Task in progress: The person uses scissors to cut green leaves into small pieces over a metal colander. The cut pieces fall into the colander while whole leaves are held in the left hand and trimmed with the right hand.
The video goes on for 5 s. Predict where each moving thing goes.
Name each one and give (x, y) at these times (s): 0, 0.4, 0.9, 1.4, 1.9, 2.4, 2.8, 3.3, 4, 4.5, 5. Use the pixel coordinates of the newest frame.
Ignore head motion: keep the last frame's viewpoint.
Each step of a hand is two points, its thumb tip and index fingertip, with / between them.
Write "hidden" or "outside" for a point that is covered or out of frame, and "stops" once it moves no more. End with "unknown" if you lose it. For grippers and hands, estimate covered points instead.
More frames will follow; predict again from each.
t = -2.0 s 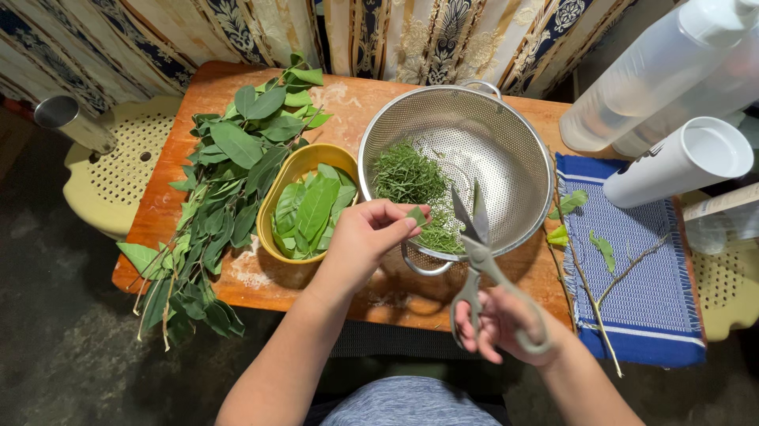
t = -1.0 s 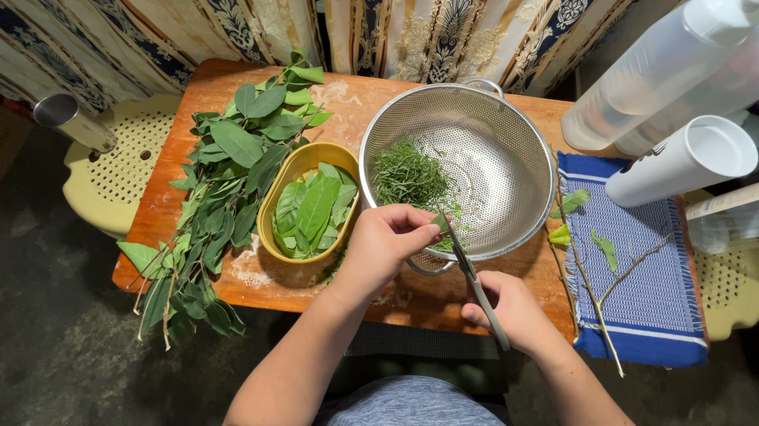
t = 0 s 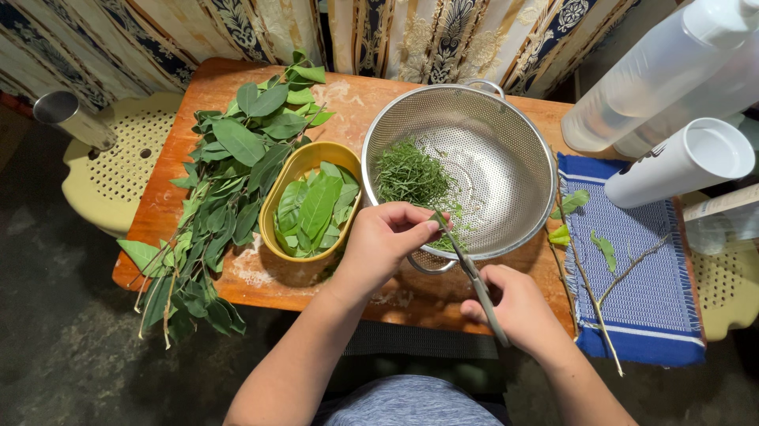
grey-handled scissors: (472, 273) (472, 270) (501, 254) (533, 245) (529, 249) (461, 281) (461, 277) (461, 275) (468, 273) stops
small folded leaf piece: (434, 218) (433, 215) (451, 247) (469, 277) (459, 268) (422, 229) (424, 234) (424, 232) (434, 228) stops
left hand: (433, 226)/(439, 220) (432, 224)/(437, 218) (440, 260)/(438, 257) (456, 284)/(457, 285) (447, 272)/(448, 271) (412, 235)/(415, 236) (416, 239)/(418, 238) (417, 236)/(418, 235) (430, 234)/(432, 233) (425, 228)/(432, 223) (429, 231)/(433, 224)
right hand: (458, 310)/(480, 296) (465, 304)/(482, 310) (473, 291)/(466, 289) (482, 284)/(477, 276) (475, 283)/(469, 280) (447, 317)/(471, 303) (451, 311)/(475, 299) (449, 310)/(474, 298) (454, 306)/(479, 293) stops

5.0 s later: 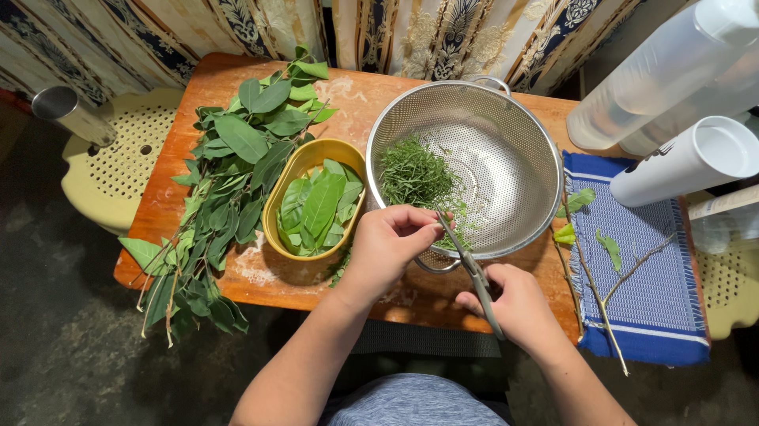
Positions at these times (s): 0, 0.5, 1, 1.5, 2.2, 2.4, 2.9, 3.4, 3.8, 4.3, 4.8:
grey-handled scissors: (471, 266) (477, 265) (524, 246) (536, 257) (467, 279) (464, 275) (467, 274) (466, 273) (465, 265) (465, 267) (467, 261)
small folded leaf piece: (439, 221) (440, 219) (470, 283) (473, 290) (449, 225) (448, 225) (448, 220) (449, 218) (448, 219) hidden hidden
left hand: (436, 230)/(440, 222) (436, 224)/(443, 213) (468, 286)/(467, 279) (469, 297)/(465, 299) (441, 234)/(445, 226) (441, 235)/(444, 225) (444, 229)/(446, 220) (446, 226)/(448, 221) (443, 225)/(446, 221) (442, 224)/(445, 222) (436, 222)/(437, 217)
right hand: (457, 302)/(485, 296) (462, 300)/(481, 304) (478, 286)/(476, 281) (481, 295)/(478, 296) (455, 322)/(461, 304) (453, 315)/(465, 305) (451, 306)/(469, 304) (455, 314)/(464, 302) (453, 303)/(468, 310) (450, 305)/(463, 309) (460, 302)/(454, 310)

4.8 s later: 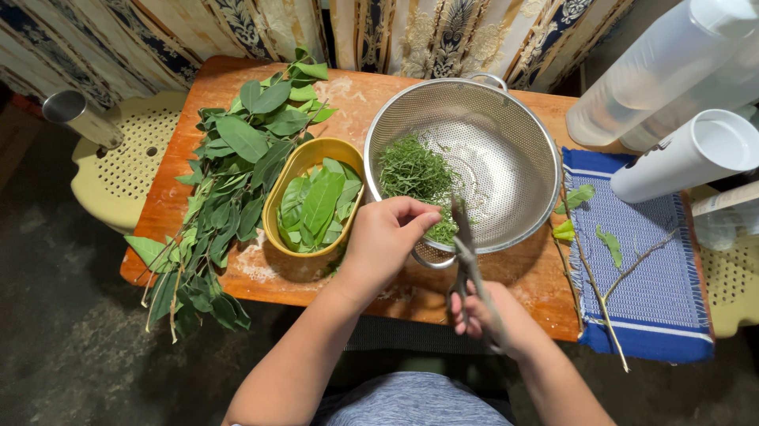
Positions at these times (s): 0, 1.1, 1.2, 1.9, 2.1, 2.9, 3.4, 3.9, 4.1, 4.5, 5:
grey-handled scissors: (466, 258) (445, 249) (431, 251) (436, 248) (449, 249) (563, 247) (555, 255) (568, 254) (568, 252) (549, 246) (551, 253)
long green leaf: (321, 201) (321, 201) (321, 201) (320, 184) (335, 197) (492, 278) (484, 274) (464, 274) (462, 272) (460, 274) (453, 274)
left hand: (434, 218)/(435, 214) (290, 217)/(288, 210) (313, 215)/(304, 213) (304, 189)/(301, 190) (321, 195)/(322, 196) (470, 299)/(478, 262) (458, 281)/(467, 277) (467, 283)/(465, 280) (467, 282)/(466, 273) (462, 287)/(451, 280) (457, 283)/(453, 275)
right hand: (459, 298)/(454, 307) (444, 300)/(420, 297) (431, 297)/(411, 297) (433, 294)/(417, 295) (438, 302)/(424, 298) (501, 283)/(495, 274) (493, 284)/(487, 277) (500, 282)/(494, 275) (500, 281)/(492, 276) (491, 279)/(486, 269) (489, 284)/(484, 278)

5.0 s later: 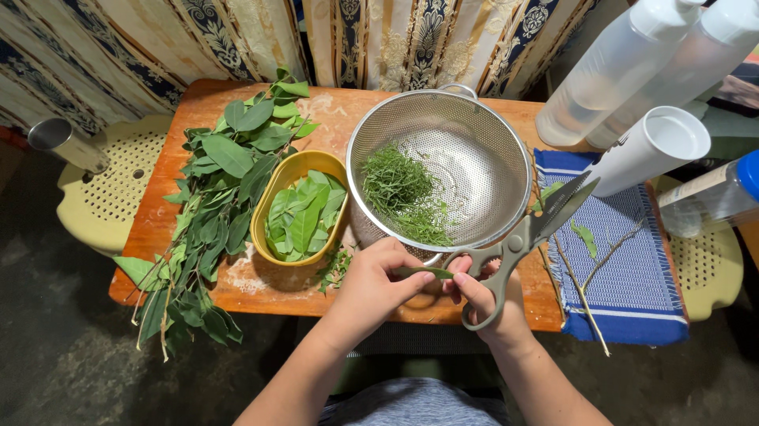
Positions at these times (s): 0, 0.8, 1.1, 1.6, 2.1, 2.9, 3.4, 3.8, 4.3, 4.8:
grey-handled scissors: (515, 245) (449, 266) (449, 272) (451, 269) (452, 263) stops
long green leaf: (428, 272) (397, 219) (406, 221) (406, 214) (404, 211) (409, 211) stops
left hand: (429, 279)/(426, 272) (398, 227)/(403, 217) (408, 225)/(411, 223) (410, 219)/(413, 217) (412, 217)/(416, 214) (417, 217)/(422, 212) (419, 216)/(424, 211) (422, 218)/(426, 209) stops
right hand: (459, 279)/(456, 273) (442, 314)/(433, 292) (437, 313)/(446, 301) (443, 308)/(455, 302) (437, 295)/(456, 302) (440, 305)/(453, 295) (438, 297)/(456, 300) (439, 303)/(455, 294) (439, 298)/(456, 292) (444, 299)/(458, 297)

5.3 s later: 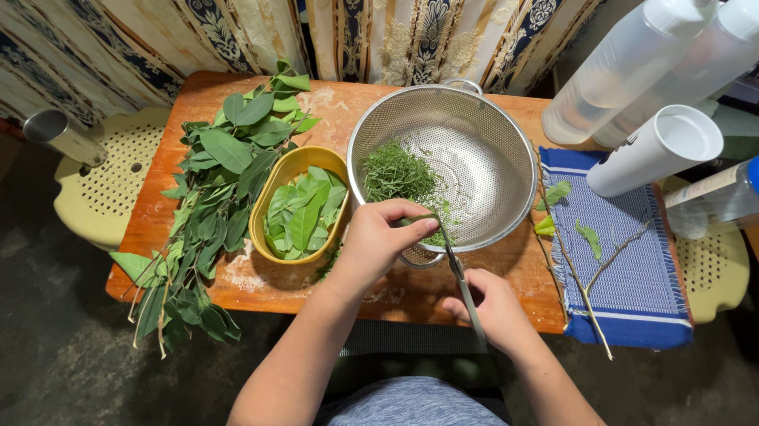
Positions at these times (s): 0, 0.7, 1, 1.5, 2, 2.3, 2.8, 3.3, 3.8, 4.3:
grey-handled scissors: (459, 270) (463, 262) (478, 256) (489, 254) (513, 260) (522, 261) (531, 263) (530, 261) (524, 260) (495, 267)
long green leaf: (415, 219) (414, 219) (422, 248) (436, 295) (451, 291) (456, 292) (457, 294) (453, 296) (449, 271) (443, 240)
left hand: (432, 225)/(435, 217) (430, 226)/(431, 219) (436, 270)/(434, 258) (453, 305)/(442, 293) (446, 291)/(446, 289) (451, 293)/(448, 286) (451, 297)/(445, 291) (455, 304)/(448, 298) (442, 277)/(437, 274) (443, 249)/(433, 246)
right hand: (446, 304)/(469, 299) (449, 298)/(466, 305) (457, 302)/(450, 297) (454, 294)/(453, 298) (470, 293)/(471, 295) (473, 292)/(471, 296) (477, 293)/(477, 299) (477, 295)/(475, 301) (477, 295)/(477, 298) (460, 302)/(460, 304)

